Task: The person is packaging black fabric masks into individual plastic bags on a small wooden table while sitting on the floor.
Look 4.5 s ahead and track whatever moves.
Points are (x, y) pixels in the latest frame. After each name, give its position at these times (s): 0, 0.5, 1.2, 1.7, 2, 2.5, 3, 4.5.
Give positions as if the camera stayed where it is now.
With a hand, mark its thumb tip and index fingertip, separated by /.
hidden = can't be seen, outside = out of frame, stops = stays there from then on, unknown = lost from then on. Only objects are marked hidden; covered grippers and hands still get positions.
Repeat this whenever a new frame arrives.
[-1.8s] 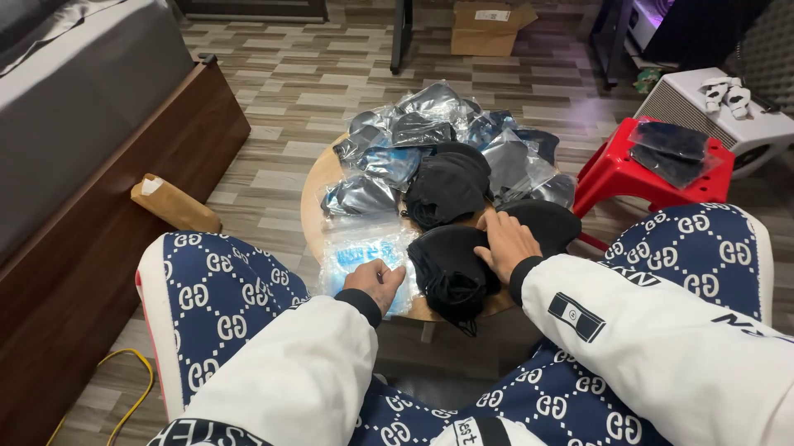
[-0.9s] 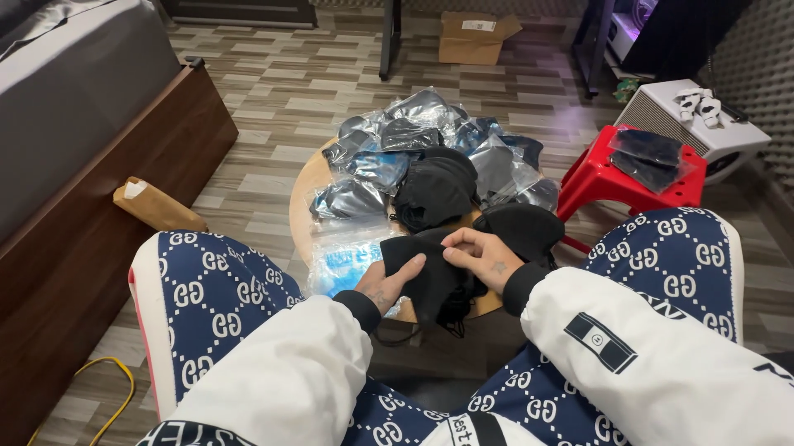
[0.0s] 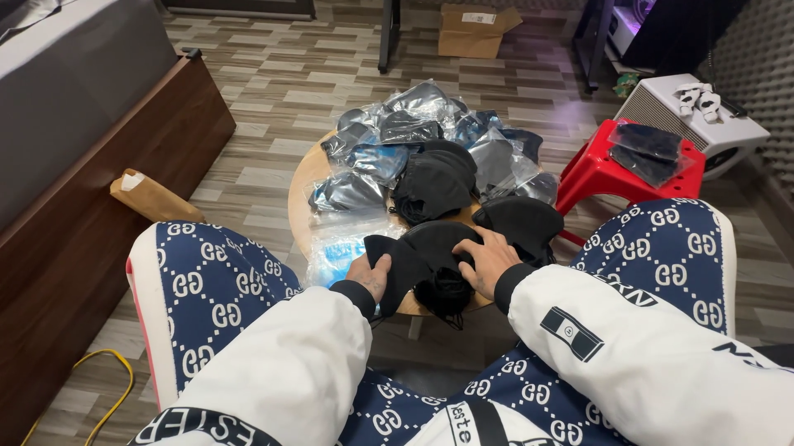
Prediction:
stack of black fabric masks: (397, 266) (396, 268) (388, 261) (411, 264) (419, 263) (425, 256) (429, 261) (402, 273)
black fabric mask: (442, 245) (442, 245) (443, 240) (424, 258) hidden hidden hidden hidden
left hand: (387, 252)/(382, 254) (387, 254)/(382, 256) (383, 243)/(376, 253) (417, 232)/(417, 260) (409, 233)/(396, 262) (383, 220)/(398, 214) (394, 224)/(407, 227) (390, 251)/(380, 266)
right hand: (462, 263)/(458, 253) (471, 242)/(475, 223) (472, 229)/(470, 222) (446, 255)/(449, 254) (448, 253)/(452, 248) (451, 244)/(445, 255) (444, 245)/(437, 260) (452, 261)/(451, 256)

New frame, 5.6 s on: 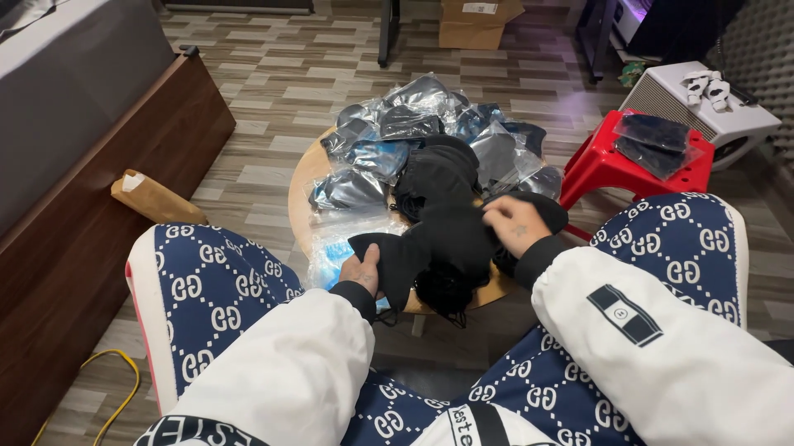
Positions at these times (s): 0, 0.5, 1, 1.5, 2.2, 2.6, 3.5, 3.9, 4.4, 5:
stack of black fabric masks: (395, 263) (411, 268) (421, 261) (425, 254) (408, 262) (407, 265) (409, 270) (410, 270) (392, 261) (416, 267)
black fabric mask: (454, 232) (422, 260) hidden hidden hidden hidden hidden hidden hidden hidden
black fabric mask: hidden hidden hidden hidden (443, 234) (443, 234) (443, 234) (449, 230) (447, 237) (423, 261)
left hand: (380, 242)/(371, 253) (395, 246)/(399, 255) (411, 224)/(405, 249) (381, 214)/(396, 213) (403, 236)/(388, 257) (385, 241)/(378, 252) (390, 243)/(380, 256) (391, 242)/(381, 255) (376, 239)/(370, 252) (402, 205)/(401, 248)
right hand: (486, 216)/(484, 212) (448, 253)/(453, 252) (446, 242)/(448, 244) (448, 237)/(441, 249) (450, 247)/(446, 247) (456, 261)/(453, 256) (467, 246)/(470, 236) (475, 224)/(478, 215) (474, 218)/(474, 214) (450, 254)/(454, 250)

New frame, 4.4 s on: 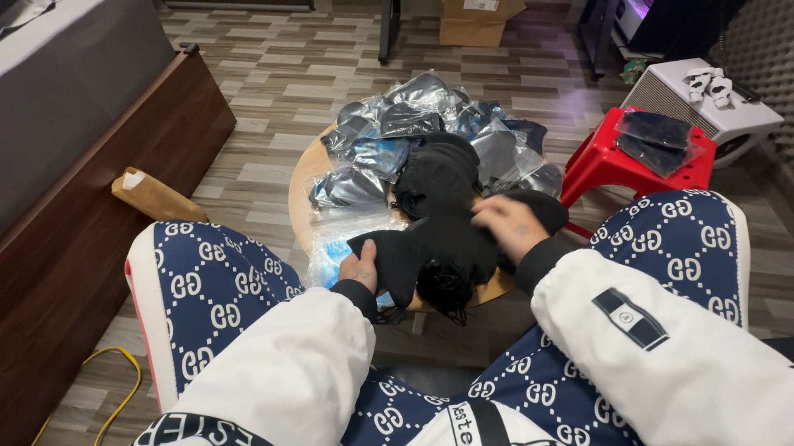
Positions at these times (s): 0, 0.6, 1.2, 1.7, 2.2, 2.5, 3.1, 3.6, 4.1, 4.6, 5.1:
stack of black fabric masks: (392, 260) (416, 266) (423, 254) (428, 256) (416, 262) (409, 267) (411, 271) (399, 264) (405, 267) (420, 265) (423, 252)
black fabric mask: (447, 235) (423, 260) hidden hidden hidden hidden hidden hidden hidden hidden hidden
black fabric mask: hidden hidden hidden hidden hidden (442, 233) (442, 233) (452, 225) (421, 257) hidden hidden
left hand: (376, 237)/(369, 251) (401, 204)/(401, 247) (377, 210)/(396, 207) (391, 224)/(400, 223) (407, 249)/(394, 262) (386, 250)/(376, 262) (388, 251)/(378, 263) (381, 245)/(369, 258) (388, 237)/(382, 252) (413, 228)/(400, 257) (382, 209)/(395, 205)
right hand: (474, 216)/(474, 212) (450, 252)/(454, 249) (449, 238)/(442, 248) (442, 244)/(437, 255) (450, 249)/(450, 247) (458, 252)/(457, 247) (471, 235)/(474, 225) (487, 207)/(485, 201) (450, 244)/(448, 240) (444, 248)/(449, 241) (446, 232)/(440, 242)

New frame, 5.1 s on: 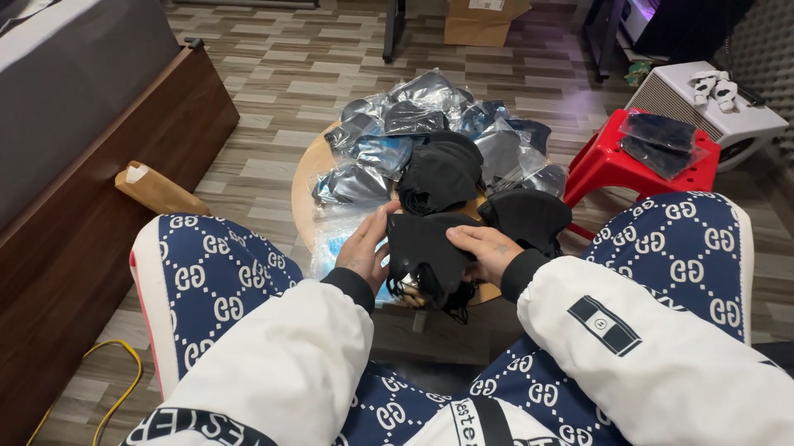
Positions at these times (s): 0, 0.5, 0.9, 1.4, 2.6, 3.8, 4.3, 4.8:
stack of black fabric masks: (426, 250) (430, 259) (401, 256) (401, 257) (413, 265) (426, 249) (427, 257) (401, 256)
black fabric mask: hidden hidden (440, 232) (440, 232) (423, 256) hidden hidden hidden
left hand: (385, 206)/(398, 202) (416, 236)/(414, 252) (383, 237)/(373, 251) (384, 235)/(372, 250) (393, 236)/(390, 249) (389, 209)/(402, 204) (421, 232)/(415, 245) (388, 239)/(378, 250)
right hand: (449, 230)/(442, 241) (447, 232)/(442, 245) (453, 248)/(456, 246) (459, 245)/(464, 238) (445, 246)/(448, 239) (449, 232)/(441, 245) (445, 232)/(442, 240) (459, 252)/(456, 247)

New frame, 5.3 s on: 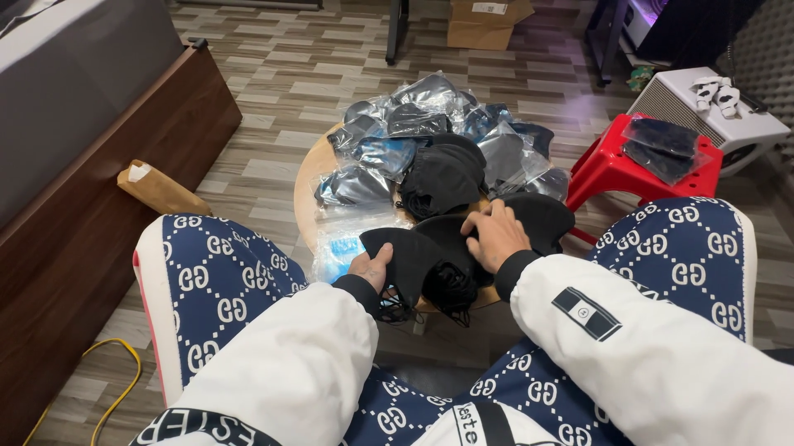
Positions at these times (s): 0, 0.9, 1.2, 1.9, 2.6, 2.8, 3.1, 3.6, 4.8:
stack of black fabric masks: (403, 259) (414, 263) (424, 263) (430, 250) (427, 262) (395, 257) (403, 256) (406, 258) (421, 261)
black fabric mask: (445, 235) (421, 257) hidden hidden hidden hidden hidden hidden hidden
black fabric mask: hidden hidden hidden hidden hidden (444, 234) (444, 234) (444, 234) (429, 255)
left hand: (393, 240)/(380, 252) (398, 236)/(390, 247) (411, 235)/(402, 249) (390, 210)/(407, 204) (423, 242)/(410, 254) (393, 236)/(379, 249) (389, 239)/(378, 248) (394, 238)/(379, 249) (400, 221)/(395, 243)
right hand: (470, 242)/(468, 235) (451, 250)/(450, 242) (451, 251)/(456, 244) (454, 234)/(446, 244) (455, 236)/(452, 247) (464, 244)/(462, 243) (464, 246)/(463, 243) (470, 238)/(475, 231) (456, 249)/(461, 250)

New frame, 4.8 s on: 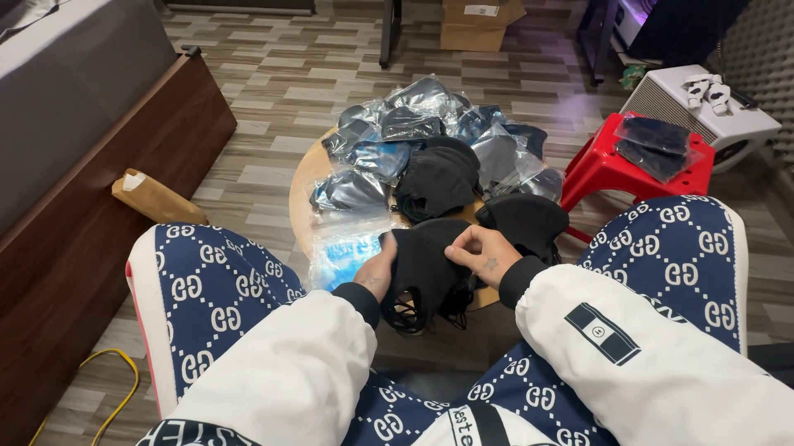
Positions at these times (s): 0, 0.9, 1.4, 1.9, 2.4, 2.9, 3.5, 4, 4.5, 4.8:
stack of black fabric masks: (417, 265) (425, 257) (427, 254) (421, 261) (401, 261) (400, 261) (399, 255) (411, 261) (422, 260) (424, 256)
black fabric mask: hidden hidden hidden hidden (437, 233) (437, 233) (463, 219) (419, 252) hidden hidden
left hand: (394, 225)/(390, 248) (392, 217)/(408, 214) (386, 213)/(405, 209) (415, 241)/(403, 256) (394, 241)/(375, 251) (389, 242)/(372, 251) (384, 238)/(370, 247) (401, 244)/(393, 246) (407, 226)/(397, 247) (389, 214)/(401, 208)
right hand: (451, 253)/(456, 253) (447, 236)/(439, 247) (445, 233)/(437, 236) (438, 233)/(436, 247) (447, 253)/(449, 249) (463, 226)/(464, 216) (496, 197)/(494, 195) (444, 241)/(448, 238) (449, 241)/(452, 234) (448, 234)/(441, 247)

